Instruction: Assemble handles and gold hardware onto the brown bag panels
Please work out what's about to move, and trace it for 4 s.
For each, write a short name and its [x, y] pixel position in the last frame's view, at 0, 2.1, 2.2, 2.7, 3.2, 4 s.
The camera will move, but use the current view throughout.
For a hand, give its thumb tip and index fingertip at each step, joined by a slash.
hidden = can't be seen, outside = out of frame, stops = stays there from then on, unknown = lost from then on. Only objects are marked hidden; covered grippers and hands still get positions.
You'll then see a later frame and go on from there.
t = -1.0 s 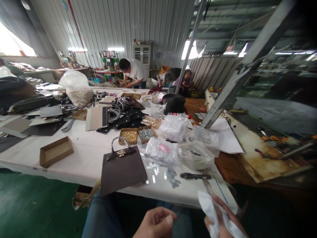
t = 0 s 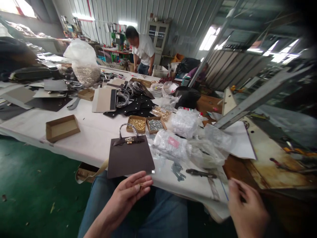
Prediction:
white tissue wrapper: hidden hidden hidden hidden [198, 144] [157, 190]
left hand: [140, 185]/[145, 173] [147, 196]/[146, 197] [145, 195]/[145, 197] [137, 197]/[138, 197] [140, 200]/[142, 201] [166, 192]/[163, 202]

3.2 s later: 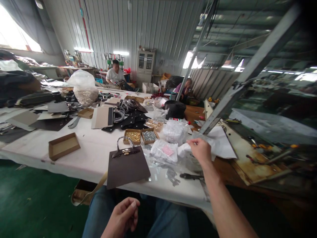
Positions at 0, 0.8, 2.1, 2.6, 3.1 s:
white tissue wrapper: [185, 149] [150, 189] [144, 205] [141, 202] [144, 196]
left hand: [137, 200]/[139, 205] [156, 187]/[156, 198] [144, 194]/[147, 198] [131, 190]/[132, 197] [132, 186]/[128, 198]
right hand: [188, 141]/[190, 143] [160, 189]/[157, 183] [150, 198]/[146, 186] [157, 191]/[152, 186] [157, 189]/[152, 188]

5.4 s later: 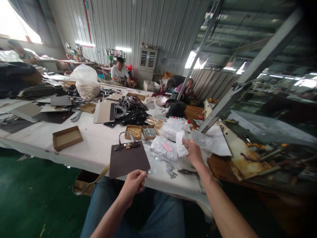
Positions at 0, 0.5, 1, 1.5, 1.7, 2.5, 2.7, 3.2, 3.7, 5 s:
small gold metal fitting: hidden hidden hidden hidden [184, 138] [130, 167] [128, 162] [123, 159] stops
left hand: [147, 170]/[146, 177] [143, 179]/[143, 179] [130, 184]/[139, 172] [127, 181]/[136, 171] [128, 180]/[136, 171] [115, 174]/[121, 170] [105, 161]/[106, 164] [117, 153]/[114, 146] [116, 152]/[111, 152] unknown

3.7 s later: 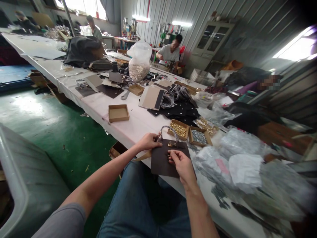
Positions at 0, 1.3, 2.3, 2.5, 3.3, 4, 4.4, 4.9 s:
small gold metal fitting: [169, 155] [171, 158] [164, 144] [163, 143] [161, 144] stops
right hand: [170, 151]/[169, 151] [172, 157]/[171, 154] [164, 144]/[163, 141] [163, 143]/[161, 140] [162, 144]/[160, 145] [161, 144]/[158, 146] [162, 152]/[161, 147] [147, 156]/[143, 152]

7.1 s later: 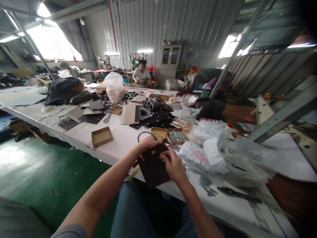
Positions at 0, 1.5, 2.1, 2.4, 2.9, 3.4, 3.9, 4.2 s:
brown bag panel with handle: [156, 165] [160, 171] [159, 172] [159, 173] [160, 175] stops
left hand: [163, 143]/[158, 146] [164, 156]/[161, 155] [164, 156]/[161, 154] [165, 157]/[162, 152] [165, 158]/[162, 154] [164, 159]/[161, 155] [162, 155]/[159, 153] [162, 156]/[159, 154]
right hand: [164, 154]/[165, 143] [170, 155]/[168, 153] [169, 156]/[168, 156] [169, 155]/[168, 156] [169, 157]/[168, 158] [168, 158]/[166, 158] stops

